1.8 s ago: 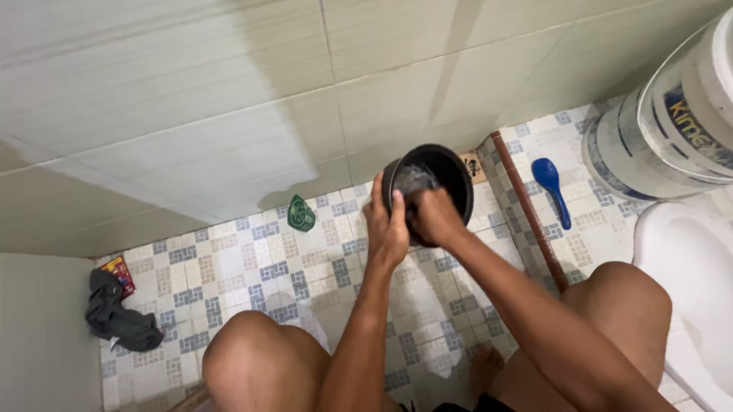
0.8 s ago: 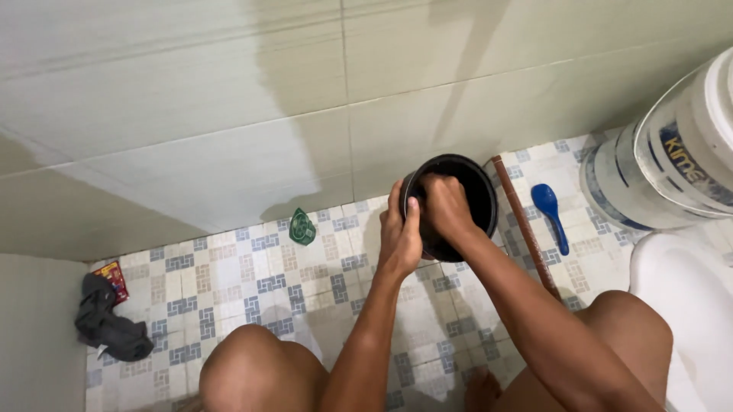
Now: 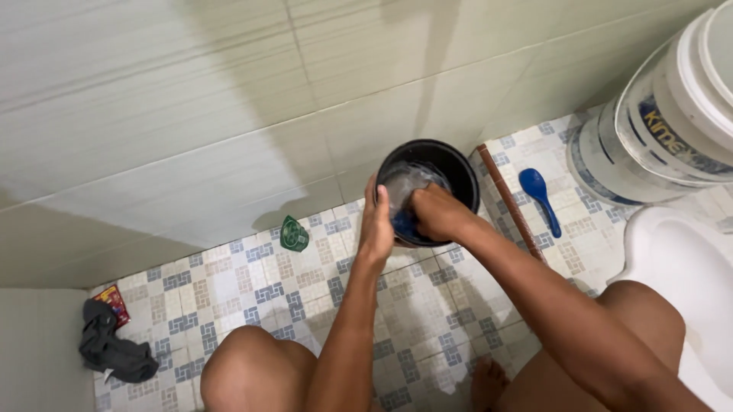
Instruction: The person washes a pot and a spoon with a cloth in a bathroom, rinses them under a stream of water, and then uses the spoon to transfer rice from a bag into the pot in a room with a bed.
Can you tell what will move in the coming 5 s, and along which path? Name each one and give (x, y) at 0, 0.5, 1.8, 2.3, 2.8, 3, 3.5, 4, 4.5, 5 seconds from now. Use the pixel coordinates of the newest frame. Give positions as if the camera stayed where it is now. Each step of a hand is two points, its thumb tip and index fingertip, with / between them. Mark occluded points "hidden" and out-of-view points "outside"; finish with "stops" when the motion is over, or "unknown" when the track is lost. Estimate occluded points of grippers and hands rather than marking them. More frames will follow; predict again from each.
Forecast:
black cooking pot: (427, 192) (433, 199) (432, 215) (421, 217) (431, 217) (427, 213) (417, 213) (420, 209) (413, 193) (413, 186)
blue scrubbing cloth: (405, 221) hidden hidden (397, 233) (405, 198) (396, 203) (399, 244) (404, 256) hidden hidden
left hand: (380, 182)/(380, 167) (386, 187)/(388, 172) (395, 202)/(387, 189) (379, 203)/(375, 193) (388, 210)/(386, 198) (379, 204)/(381, 190) (375, 203)/(369, 179) (405, 208)/(389, 169) (417, 221)/(361, 187) (407, 213)/(367, 168)
right hand: (424, 222)/(421, 218) (409, 221)/(408, 218) (404, 232)/(403, 226) (396, 241)/(393, 237) (415, 202)/(417, 202) (385, 209)/(383, 203) (412, 259)/(414, 253) (408, 279)/(393, 235) (411, 241)/(408, 233) (400, 256)/(389, 221)

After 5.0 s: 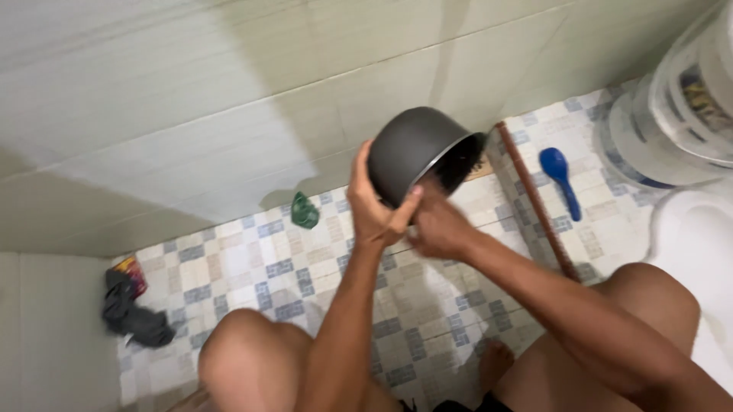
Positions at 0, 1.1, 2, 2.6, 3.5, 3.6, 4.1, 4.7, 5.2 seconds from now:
black cooking pot: (423, 157) (383, 155) (384, 163) (390, 145) (384, 148) (386, 151) (389, 133) (378, 135) (385, 132)
blue scrubbing cloth: hidden hidden hidden hidden (377, 223) (381, 214) (382, 208) stops
left hand: (416, 186)/(375, 137) (370, 164)/(338, 122) (381, 177)/(349, 129) (382, 174)/(337, 143) (376, 173)/(329, 131) (378, 168)/(332, 132) (380, 171)/(335, 140) (373, 160)/(324, 120) (369, 157)/(336, 144)
right hand: (408, 232)/(399, 197) (392, 167)/(383, 150) (404, 199)/(388, 171) (372, 216)/(377, 199) (376, 242)/(361, 186) (387, 226)/(373, 188) (376, 195)/(378, 192) (382, 208)/(373, 162) (378, 196)/(379, 188)

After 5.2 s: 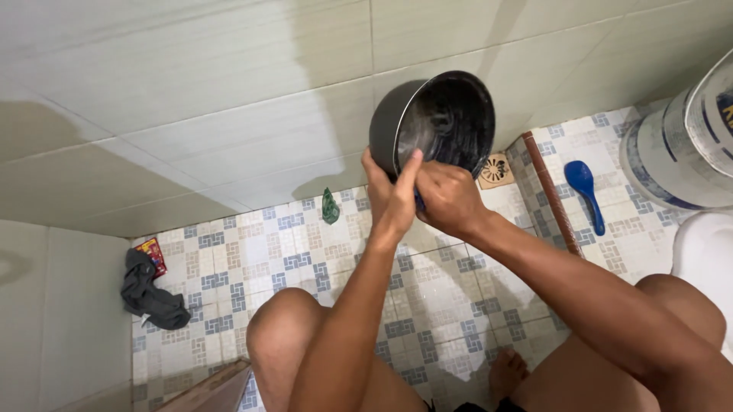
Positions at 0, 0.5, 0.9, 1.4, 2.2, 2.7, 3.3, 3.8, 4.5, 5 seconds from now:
black cooking pot: (432, 128) (425, 125) (421, 152) (420, 168) (440, 179) (438, 176) (432, 180) (437, 170) (427, 153) (451, 173)
blue scrubbing cloth: (419, 201) (427, 191) (433, 182) (431, 168) (406, 163) (413, 190) (421, 218) (415, 201) (430, 159) (484, 118)
left hand: (417, 151)/(379, 138) (415, 147)/(361, 121) (392, 140)/(357, 121) (403, 163)/(376, 129) (392, 160)/(391, 148) (395, 160)/(387, 145) (388, 160)/(386, 152) (401, 157)/(391, 141) (401, 187)/(426, 178) (426, 206)/(445, 195)
right hand: (416, 192)/(418, 184) (424, 179)/(421, 177) (446, 188)/(434, 182) (448, 194)/(427, 169) (413, 173)/(410, 153) (415, 170)/(406, 156) (436, 216)/(421, 208) (424, 210)/(413, 194) (454, 181)/(439, 157) (496, 128)/(479, 119)

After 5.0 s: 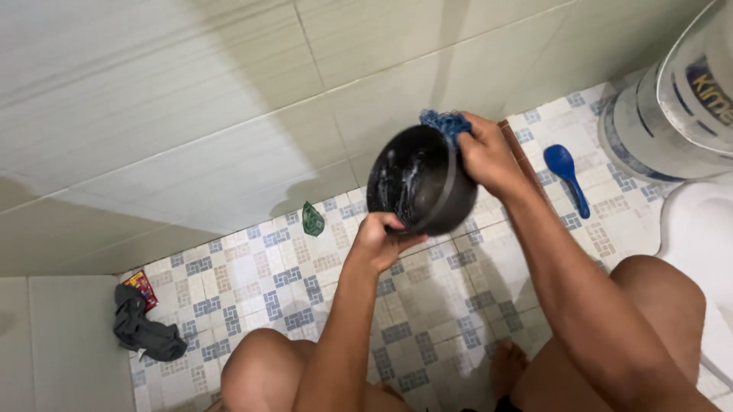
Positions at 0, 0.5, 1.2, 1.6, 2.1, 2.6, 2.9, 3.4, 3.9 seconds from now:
black cooking pot: (421, 183) (457, 201) (414, 173) (429, 182) (441, 188) (442, 191) (443, 193) (440, 200) (443, 204)
blue scrubbing cloth: (446, 125) (463, 159) (484, 201) (410, 181) (407, 176) (417, 172) (417, 171) (424, 204) (415, 193)
left hand: (398, 220)/(418, 205) (420, 233)/(415, 191) (385, 207)/(360, 182) (392, 187)/(379, 177) (398, 181)/(392, 166) (406, 176)/(395, 160) (404, 183)/(399, 171) (408, 193)/(392, 173) (409, 200)/(398, 185)
right hand: (460, 135)/(441, 127) (456, 184)/(440, 180) (492, 190)/(478, 188) (422, 203)/(420, 162) (419, 182)/(417, 170) (426, 183)/(427, 178) (417, 178)/(420, 169) (432, 204)/(436, 199) (429, 203)/(429, 199)

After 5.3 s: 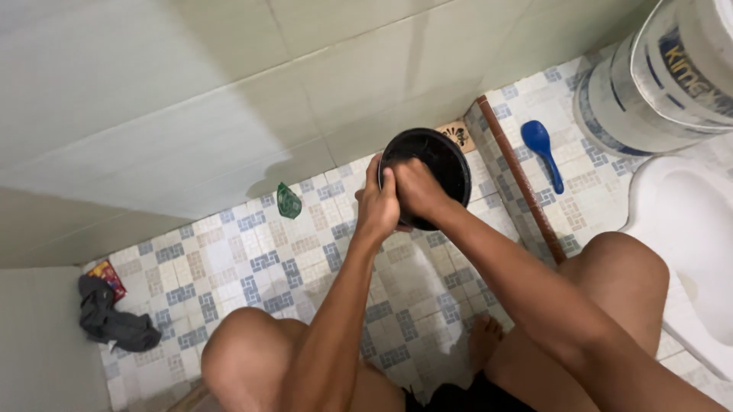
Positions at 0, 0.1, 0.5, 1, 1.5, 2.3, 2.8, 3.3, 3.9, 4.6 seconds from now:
black cooking pot: (425, 179) (419, 182) (423, 181) (435, 178) (425, 174) (420, 179) (404, 208) (399, 216) (407, 203) (407, 203)
blue scrubbing cloth: hidden hidden (395, 169) (401, 169) (399, 197) (529, 122) (558, 161) (528, 161) (464, 174) (456, 117)
blue plastic rice spoon: (542, 150) (542, 150) (542, 150) (542, 150) (542, 150) (542, 153) (542, 154) (526, 143) (413, 164) (451, 163)
left hand: (386, 169)/(377, 157) (382, 170)/(372, 155) (387, 168)/(377, 152) (392, 173)/(385, 160) (389, 166)/(378, 148) (387, 176)/(381, 173) (384, 211)/(382, 212) (381, 220)/(367, 218) (420, 158)/(431, 158) (458, 174)/(461, 181)
right hand: (387, 194)/(388, 189) (384, 202)/(381, 193) (389, 172)/(388, 161) (407, 170)/(403, 160) (409, 203)/(413, 195) (558, 112)/(529, 97) (558, 150)/(556, 146) (523, 158)/(525, 150) (464, 162)/(469, 145) (466, 140)/(457, 124)

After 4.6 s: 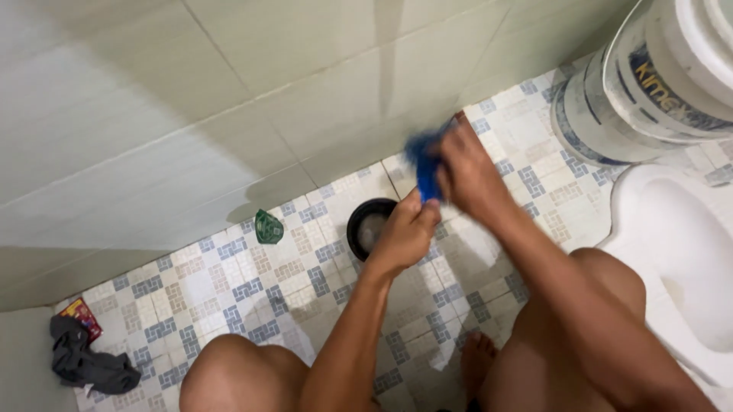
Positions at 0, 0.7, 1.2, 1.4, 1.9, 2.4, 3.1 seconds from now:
blue scrubbing cloth: (426, 148) (442, 148) (405, 151) (428, 131) (416, 166) (421, 164) (451, 152)
blue plastic rice spoon: (428, 188) (417, 177) (412, 171) (423, 180) (411, 194) (417, 200) (435, 198)
left hand: (434, 204)/(438, 209) (408, 174)/(422, 201) (418, 173)/(419, 170) (423, 189)/(430, 192) (416, 199)/(423, 199) (418, 207)/(423, 203) (431, 207)/(434, 203)
right hand: (439, 170)/(427, 154) (446, 138)/(447, 125) (430, 158)/(426, 141) (422, 134)/(433, 133) (413, 168)/(421, 166) (424, 169)/(428, 158) (437, 141)/(440, 147)

